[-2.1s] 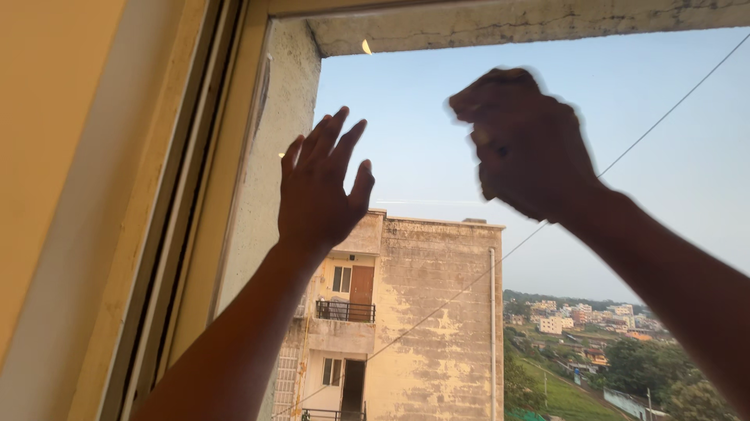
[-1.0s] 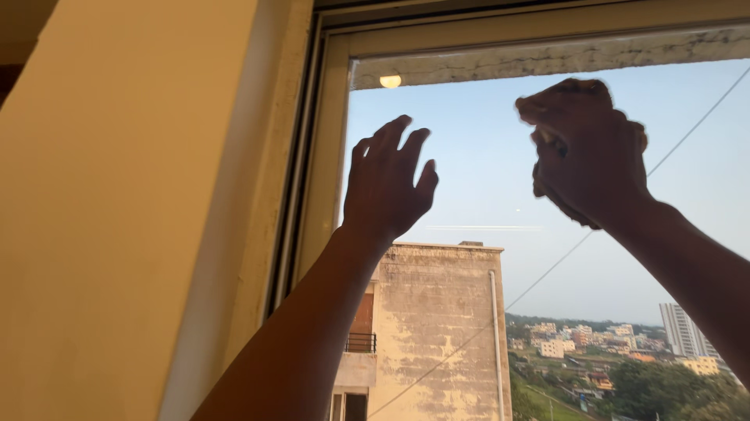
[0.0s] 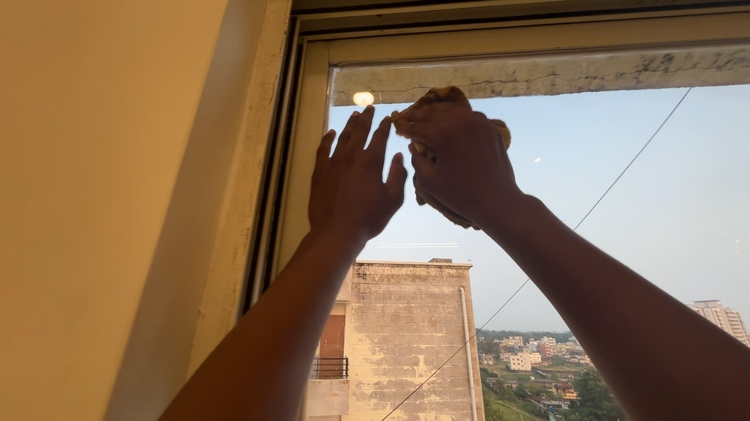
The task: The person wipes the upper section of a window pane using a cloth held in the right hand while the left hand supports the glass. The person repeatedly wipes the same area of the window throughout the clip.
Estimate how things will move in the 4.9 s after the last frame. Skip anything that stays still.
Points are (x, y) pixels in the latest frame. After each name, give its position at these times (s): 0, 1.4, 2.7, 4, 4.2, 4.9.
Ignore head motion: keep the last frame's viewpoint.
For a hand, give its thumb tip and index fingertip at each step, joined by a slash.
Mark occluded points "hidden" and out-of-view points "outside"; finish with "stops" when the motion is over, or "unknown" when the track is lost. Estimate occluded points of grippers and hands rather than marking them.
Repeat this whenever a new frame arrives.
yellow-brown cloth: (452, 146) (608, 111) (454, 118) (535, 87) (540, 86) (560, 89)
left hand: (398, 158)/(383, 120) (371, 153)/(357, 115) (403, 116)/(382, 71) (368, 112)/(350, 65) (358, 111)/(342, 65) (470, 100)/(452, 59)
right hand: (412, 150)/(398, 127) (569, 98)/(566, 77) (418, 124)/(406, 101) (498, 82)/(485, 53) (506, 80)/(495, 57) (528, 83)/(518, 59)

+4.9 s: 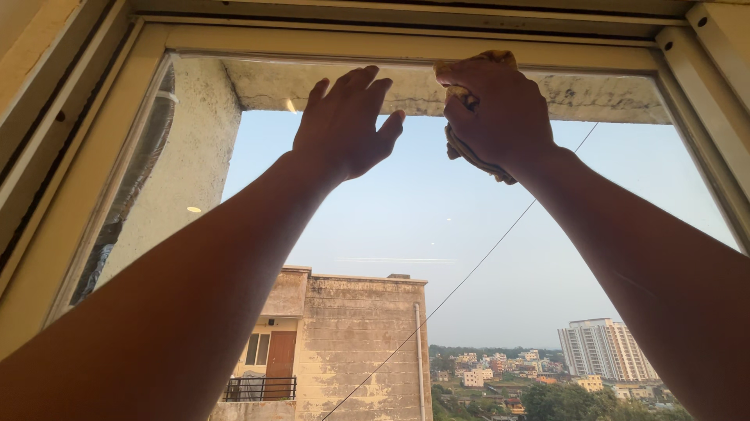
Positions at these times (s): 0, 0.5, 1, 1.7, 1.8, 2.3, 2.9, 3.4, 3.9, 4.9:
yellow-brown cloth: (482, 110) (528, 116) (585, 119) (625, 126) (630, 128) (655, 141) (584, 125) (542, 118) (485, 113) (437, 138)
left hand: (398, 116)/(382, 76) (437, 120)/(420, 81) (444, 120)/(428, 82) (448, 121)/(431, 84) (448, 122)/(431, 86) (456, 142)/(441, 103) (359, 129)/(340, 90) (354, 135)/(333, 96) (344, 138)/(325, 97) (371, 150)/(357, 108)
right hand: (451, 103)/(443, 79) (499, 107)/(493, 83) (555, 106)/(548, 83) (599, 112)/(592, 89) (600, 116)/(597, 94) (626, 126)/(616, 107) (560, 110)/(545, 79) (518, 95)/(504, 81) (449, 98)/(443, 80) (405, 140)/(391, 116)

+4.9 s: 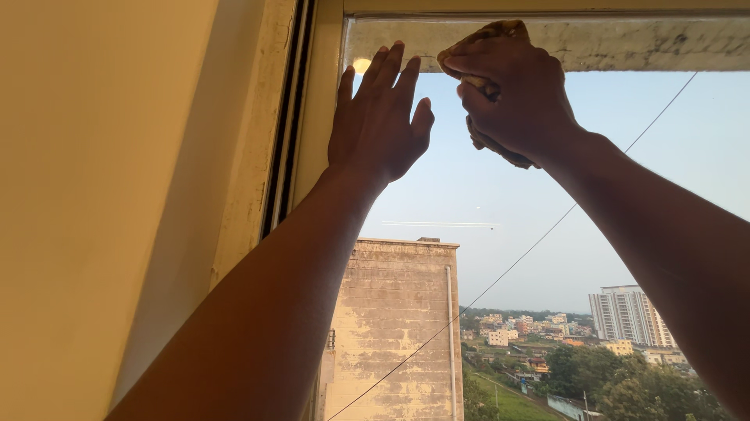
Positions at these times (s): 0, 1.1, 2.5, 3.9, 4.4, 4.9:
yellow-brown cloth: (498, 88) (409, 148) (370, 235) (560, 238) (619, 248) (685, 262)
left hand: (424, 102)/(410, 55) (344, 160)/(338, 119) (318, 229)/(304, 189) (498, 238)/(485, 192) (556, 258)/(539, 208) (569, 265)/(551, 213)
right hand: (463, 90)/(448, 64) (370, 161)/(353, 135) (332, 250)/(328, 221) (519, 244)/(513, 207) (583, 250)/(574, 210) (650, 257)/(649, 212)

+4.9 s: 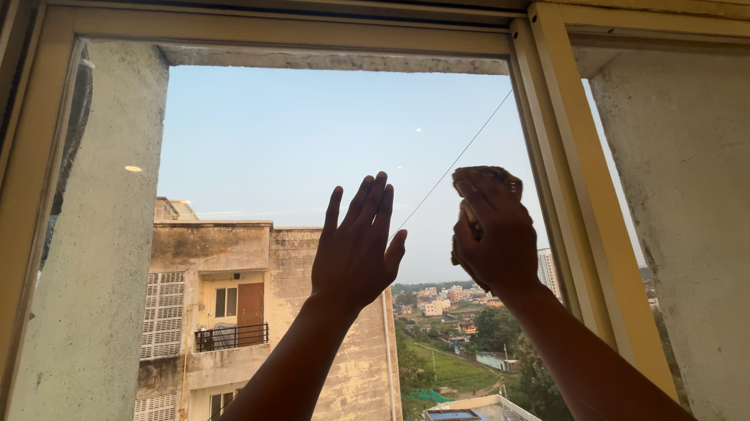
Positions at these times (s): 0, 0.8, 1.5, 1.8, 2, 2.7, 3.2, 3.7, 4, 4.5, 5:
yellow-brown cloth: (486, 219) (514, 260) (341, 243) (297, 236) (277, 236) (203, 270) (209, 305) (256, 326) (294, 324) (356, 316) (421, 304)
left hand: (400, 232)/(385, 187) (392, 274)/(384, 226) (245, 272)/(232, 227) (202, 274)/(187, 228) (181, 276)/(165, 230) (164, 310)/(147, 265) (162, 346)/(141, 297) (218, 372)/(195, 322) (258, 361)/(237, 313) (320, 345)/(298, 298) (340, 330)/(321, 284)
right hand: (464, 217)/(458, 180) (489, 254)/(489, 222) (312, 261)/(301, 221) (269, 260)/(252, 216) (245, 261)/(231, 221) (172, 304)/(150, 264) (171, 344)/(157, 306) (228, 366)/(211, 333) (269, 357)/(248, 322) (335, 342)/(313, 313) (405, 318)/(381, 297)

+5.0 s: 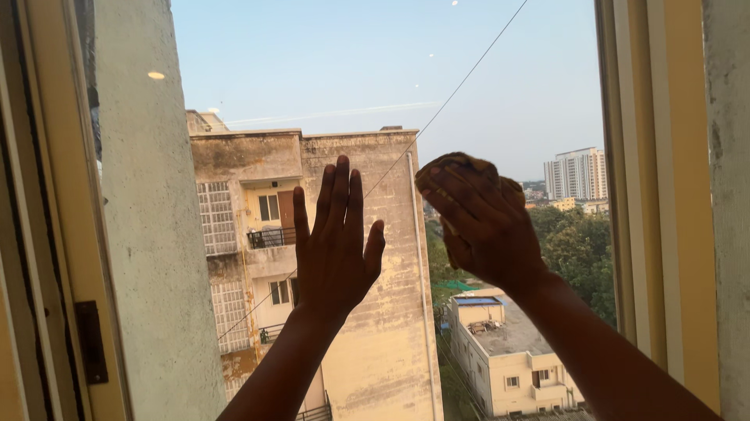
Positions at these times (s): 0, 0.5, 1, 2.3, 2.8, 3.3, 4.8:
yellow-brown cloth: (469, 193) (527, 191) (596, 236) (461, 235) (402, 239) (366, 261) (585, 268)
left hand: (376, 222)/(354, 173) (388, 227)/(367, 180) (420, 265)/(402, 212) (319, 272)/(303, 219) (337, 273)/(319, 224) (295, 301)/(276, 247) (388, 342)/(373, 292)
right hand: (449, 209)/(424, 186) (502, 204)/(488, 179) (567, 239)/(571, 211) (429, 259)/(418, 222) (375, 262)/(354, 228) (346, 303)/(317, 277) (556, 282)/(541, 267)

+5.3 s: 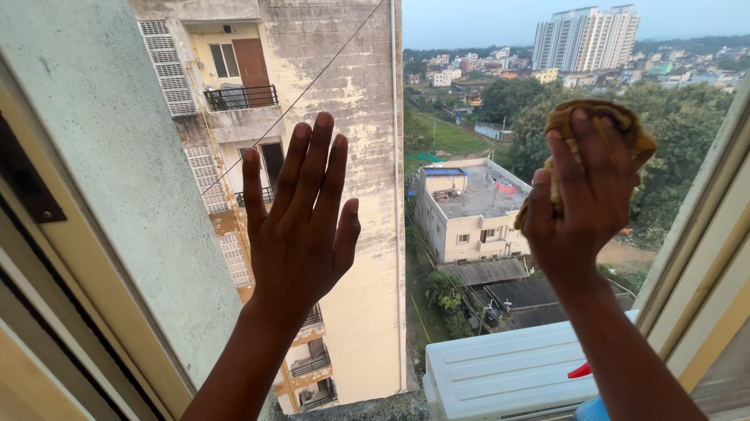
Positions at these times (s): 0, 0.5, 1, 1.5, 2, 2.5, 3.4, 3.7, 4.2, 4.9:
yellow-brown cloth: (592, 154) (502, 173) (394, 183) (306, 100) outside outside outside outside outside outside
left hand: (346, 196)/(341, 140) (323, 183)/(307, 120) (265, 199)/(232, 134) (223, 131)/(192, 57) outside outside outside outside outside outside
right hand: (547, 166)/(553, 135) (461, 186)/(459, 153) (358, 198)/(341, 159) (281, 140)/(236, 89) outside outside outside outside outside outside

